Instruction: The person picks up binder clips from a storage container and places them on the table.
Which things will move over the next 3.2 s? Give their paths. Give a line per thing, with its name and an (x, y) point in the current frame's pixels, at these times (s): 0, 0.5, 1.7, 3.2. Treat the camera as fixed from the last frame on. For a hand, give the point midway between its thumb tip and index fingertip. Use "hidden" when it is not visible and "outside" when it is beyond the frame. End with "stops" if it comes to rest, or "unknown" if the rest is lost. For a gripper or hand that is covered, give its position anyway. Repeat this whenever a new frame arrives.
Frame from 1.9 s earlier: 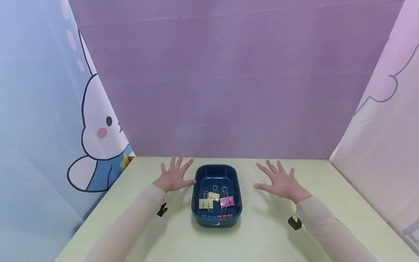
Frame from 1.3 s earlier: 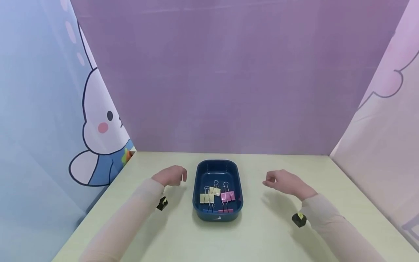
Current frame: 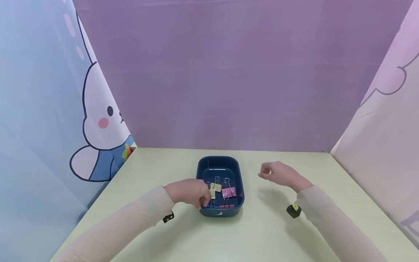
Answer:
pink binder clip: (227, 206) (227, 206) (250, 164) (249, 183)
right hand: (259, 177) (219, 193) (247, 156) (235, 158)

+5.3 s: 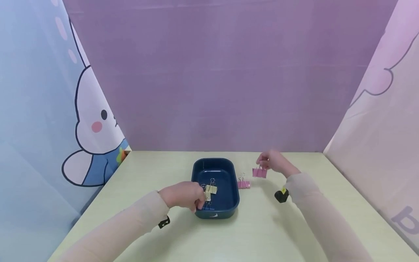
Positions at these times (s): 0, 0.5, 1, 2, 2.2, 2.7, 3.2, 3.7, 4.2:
pink binder clip: (259, 172) (259, 184) stops
blue binder clip: (208, 209) (208, 209) (208, 209) (208, 209) (208, 209) (208, 209) (209, 207) (232, 156) (271, 159)
right hand: (258, 164) (257, 176) (255, 176) (222, 156) (204, 170) (202, 199) (206, 200) (234, 149) (271, 152)

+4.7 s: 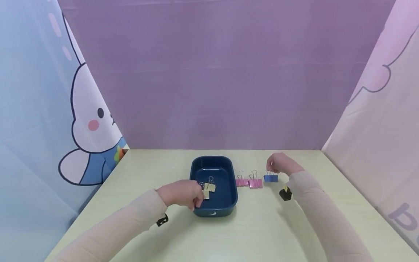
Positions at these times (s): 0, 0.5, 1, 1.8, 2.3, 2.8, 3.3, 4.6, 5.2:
large yellow binder clip: (206, 194) (206, 194) (206, 194) (206, 194) (206, 194) (206, 194) (206, 194) (284, 161) (282, 180)

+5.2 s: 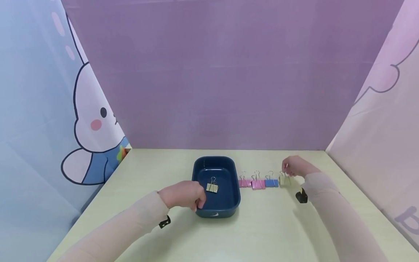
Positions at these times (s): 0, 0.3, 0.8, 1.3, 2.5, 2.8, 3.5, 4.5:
small yellow binder clip: (212, 188) (212, 188) (212, 188) (212, 188) (212, 188) (212, 188) (225, 176) (300, 172)
right hand: (285, 173) (285, 174) (281, 173) (281, 173) (204, 171) (209, 183) (225, 171) (299, 166)

